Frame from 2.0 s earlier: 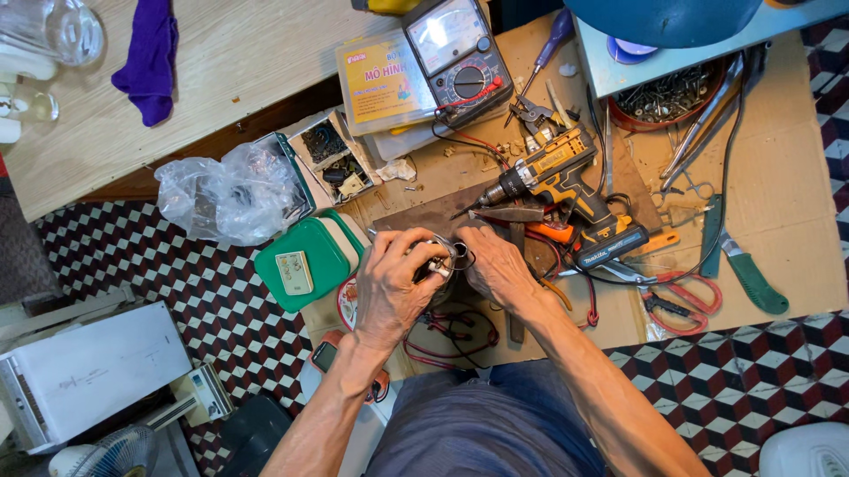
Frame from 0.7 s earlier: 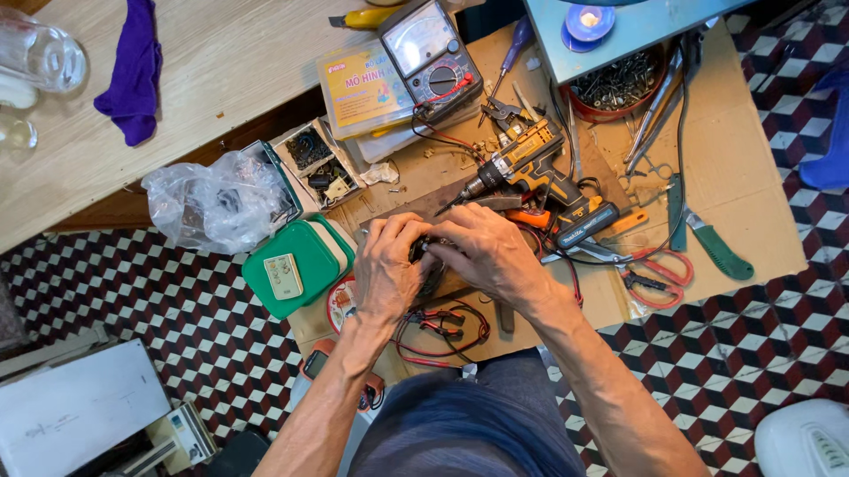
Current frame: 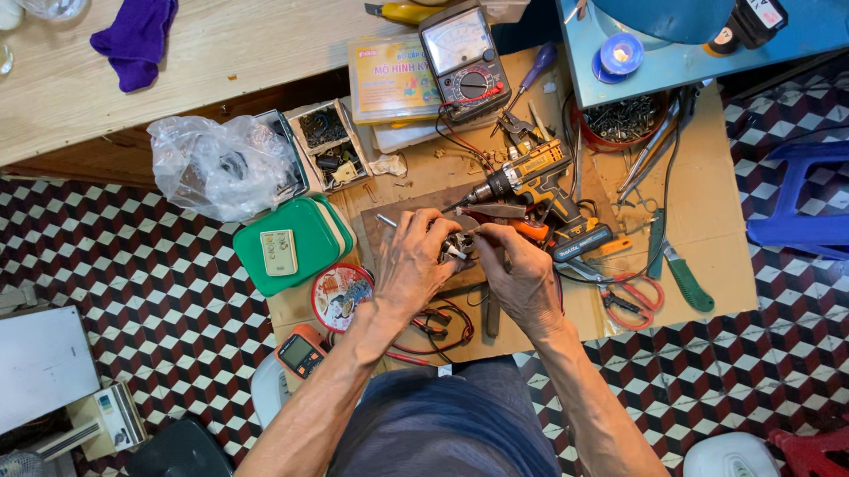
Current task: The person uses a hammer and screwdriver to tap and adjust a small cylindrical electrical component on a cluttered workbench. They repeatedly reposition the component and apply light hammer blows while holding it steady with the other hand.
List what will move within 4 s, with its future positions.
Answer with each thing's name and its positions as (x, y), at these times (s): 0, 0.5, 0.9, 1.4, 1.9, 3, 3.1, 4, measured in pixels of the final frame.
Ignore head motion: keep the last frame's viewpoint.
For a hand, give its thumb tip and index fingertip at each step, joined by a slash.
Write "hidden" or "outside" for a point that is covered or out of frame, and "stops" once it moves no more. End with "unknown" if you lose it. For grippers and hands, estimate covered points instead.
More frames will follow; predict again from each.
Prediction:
left hand: (453, 268)/(455, 230) (456, 266)/(456, 231) (458, 267)/(457, 230) (461, 258)/(460, 231) (462, 253)/(459, 229) (464, 258)/(465, 231) (465, 252)/(466, 231) (461, 249)/(461, 231)
right hand: (477, 243)/(482, 228) (473, 245)/(478, 230) (474, 245)/(477, 230) (462, 259)/(463, 243) (466, 252)/(469, 239) (472, 248)/(476, 236) (473, 251)/(477, 237) (456, 281)/(470, 259)

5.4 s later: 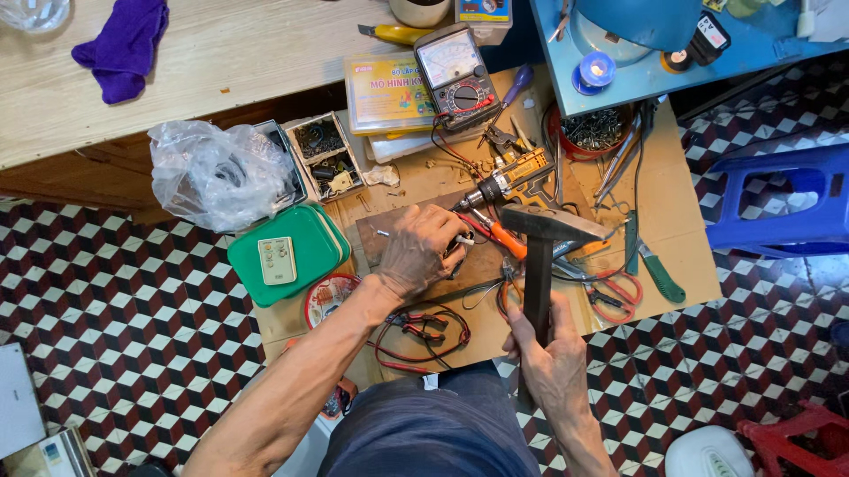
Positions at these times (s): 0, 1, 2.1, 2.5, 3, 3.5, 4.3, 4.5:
hammer with wooden handle: (539, 281) (506, 272) (513, 277) (489, 331) (517, 298) (514, 274) (498, 283) (495, 282)
left hand: (462, 249)/(459, 231) (467, 246)/(466, 228) (468, 243)/(461, 228) (472, 243)/(469, 229) (463, 243)/(461, 228) (469, 244)/(464, 232) (469, 247)/(469, 227) (479, 251)/(466, 229)
right hand: (513, 309)/(521, 299) (502, 312)/(528, 264) (509, 317)/(532, 269) (487, 353)/(496, 322) (508, 330)/(526, 292) (507, 312)/(532, 261) (493, 318)/(511, 271) (490, 321)/(510, 273)

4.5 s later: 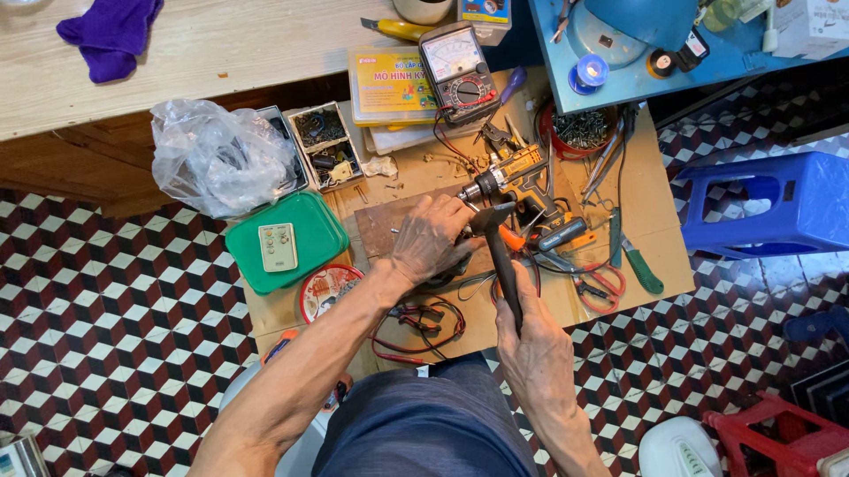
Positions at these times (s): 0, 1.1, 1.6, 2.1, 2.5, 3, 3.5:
hammer with wooden handle: (504, 268) (487, 252) (475, 247) (512, 227) (538, 253) stops
blue open tin can: (447, 273) (447, 273) (447, 273) (447, 273) (446, 286) (429, 317) (412, 357)
left hand: (481, 243)/(469, 222) (470, 269)/(466, 230) (472, 266)/(472, 216) (479, 260)/(470, 231) (488, 248)/(474, 219) stops
right hand: (498, 306)/(517, 260) (473, 232)/(469, 242) (458, 227)/(457, 247) (515, 242)/(520, 242) (449, 279)/(451, 263) (435, 286)/(424, 294) (408, 346)/(401, 343)

